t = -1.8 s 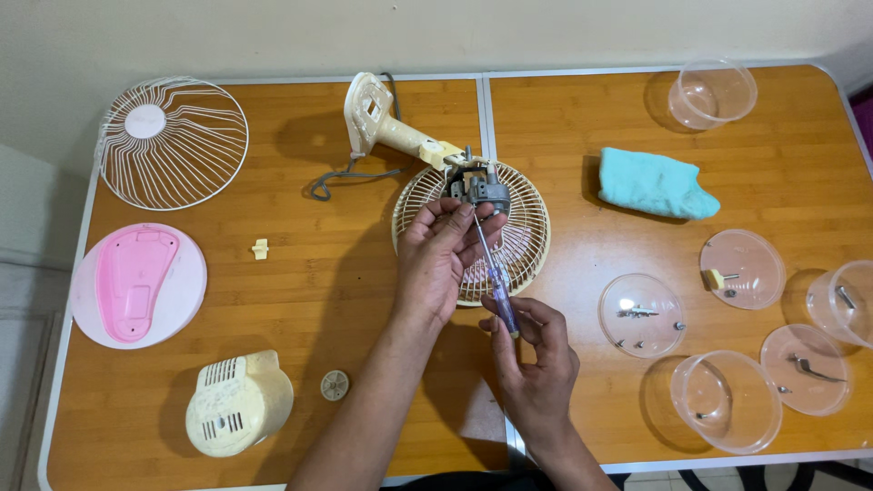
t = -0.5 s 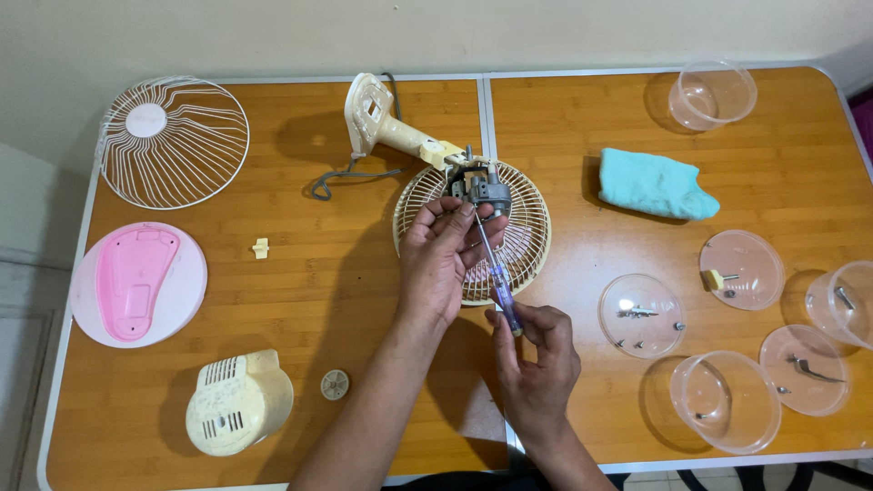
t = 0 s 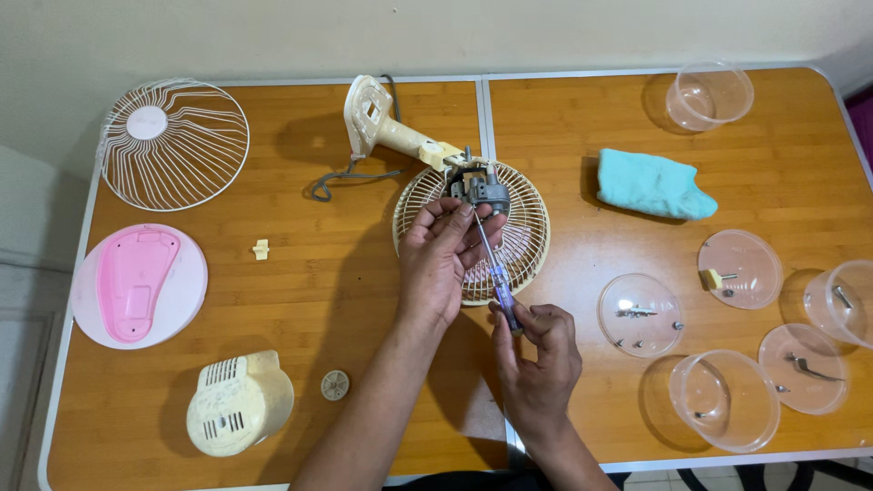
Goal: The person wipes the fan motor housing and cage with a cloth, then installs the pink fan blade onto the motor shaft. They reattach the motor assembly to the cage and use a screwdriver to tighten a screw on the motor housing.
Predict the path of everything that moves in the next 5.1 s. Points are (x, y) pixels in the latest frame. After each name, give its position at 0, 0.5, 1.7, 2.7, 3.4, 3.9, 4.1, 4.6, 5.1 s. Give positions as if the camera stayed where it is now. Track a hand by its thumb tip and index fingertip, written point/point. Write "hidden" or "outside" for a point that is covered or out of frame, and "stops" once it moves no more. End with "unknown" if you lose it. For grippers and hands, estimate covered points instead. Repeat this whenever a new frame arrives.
left hand: (463, 209)/(462, 205) (465, 210)/(463, 204) (469, 212)/(461, 205) (469, 212)/(461, 204) (477, 257)/(504, 230) (496, 257)/(506, 229) (480, 258)/(508, 229) (479, 259)/(506, 234) (482, 263)/(505, 238)
right hand: (500, 318)/(516, 313) (496, 315)/(516, 312) (477, 327)/(503, 331) (473, 330)/(493, 312) (480, 326)/(505, 313) (480, 327)/(499, 313) (484, 325)/(501, 315) stops

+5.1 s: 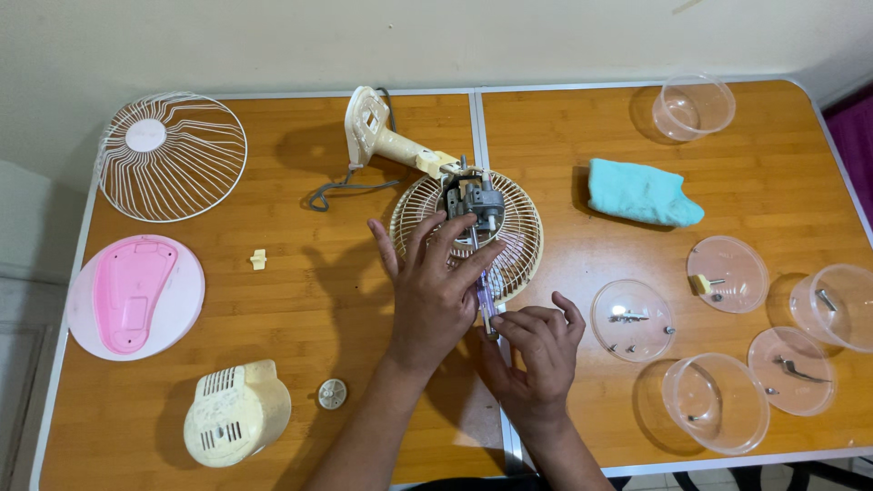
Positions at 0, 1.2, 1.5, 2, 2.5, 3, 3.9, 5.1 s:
left hand: (479, 274)/(502, 249) (480, 279)/(503, 257) (482, 278)/(504, 260) (481, 280)/(506, 259) (478, 279)/(510, 258) (480, 279)/(513, 258) (479, 280)/(499, 261) (477, 281)/(488, 264)

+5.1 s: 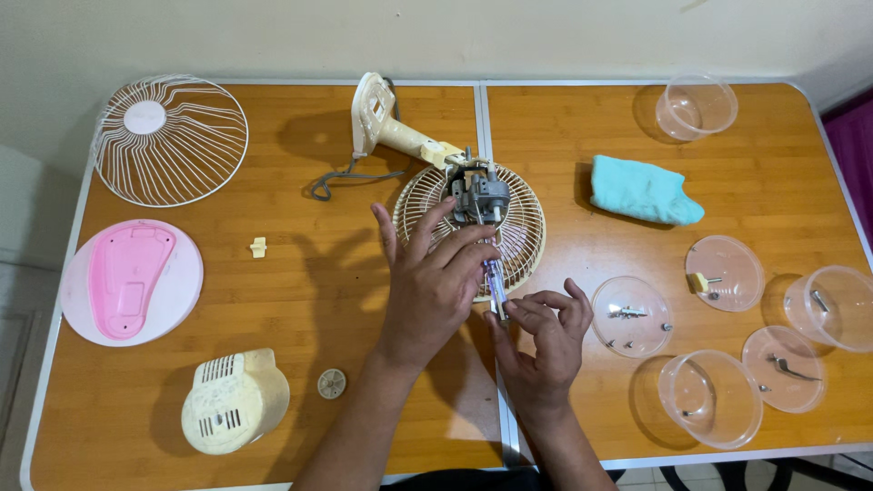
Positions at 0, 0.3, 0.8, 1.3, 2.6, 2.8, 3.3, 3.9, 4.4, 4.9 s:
purple-handled screwdriver: (492, 273) (491, 273) (491, 274) (496, 276) (722, 474) (768, 481) (760, 483) (762, 471) stops
left hand: (483, 268)/(495, 252) (481, 269)/(497, 255) (479, 264)/(498, 255) (492, 265)/(504, 255) (675, 479)/(722, 443) outside outside outside/(755, 473) outside/(754, 470) outside/(752, 451)
right hand: (489, 314)/(510, 307) (487, 319)/(507, 307) (489, 316)/(503, 315) (498, 317)/(519, 312) outside outside outside outside outside outside

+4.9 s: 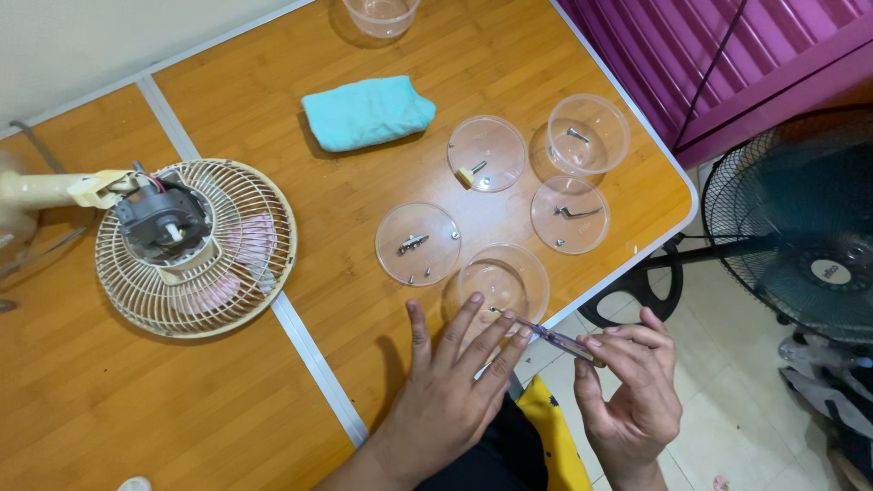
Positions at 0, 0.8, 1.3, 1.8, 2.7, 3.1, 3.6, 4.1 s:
purple-handled screwdriver: (547, 334) (482, 344) (451, 347) (443, 347) (350, 344) (306, 330) (302, 327) (301, 322)
small metal screw: (492, 310) (414, 319) (392, 323) (380, 324) (311, 289) (269, 272) stops
left hand: (509, 387)/(525, 328) (417, 332)/(409, 317) (387, 335)/(382, 325) (377, 338)/(368, 325) (284, 313)/(277, 293) (250, 296)/(226, 263) (245, 297)/(234, 264) (249, 295)/(237, 268)
right hand: (579, 357)/(591, 341) (527, 358)/(544, 340) (497, 355)/(510, 336) (491, 356)/(501, 337) (384, 377)/(393, 366) (337, 371)/(345, 360) (337, 364)/(347, 355) (341, 354)/(348, 346)

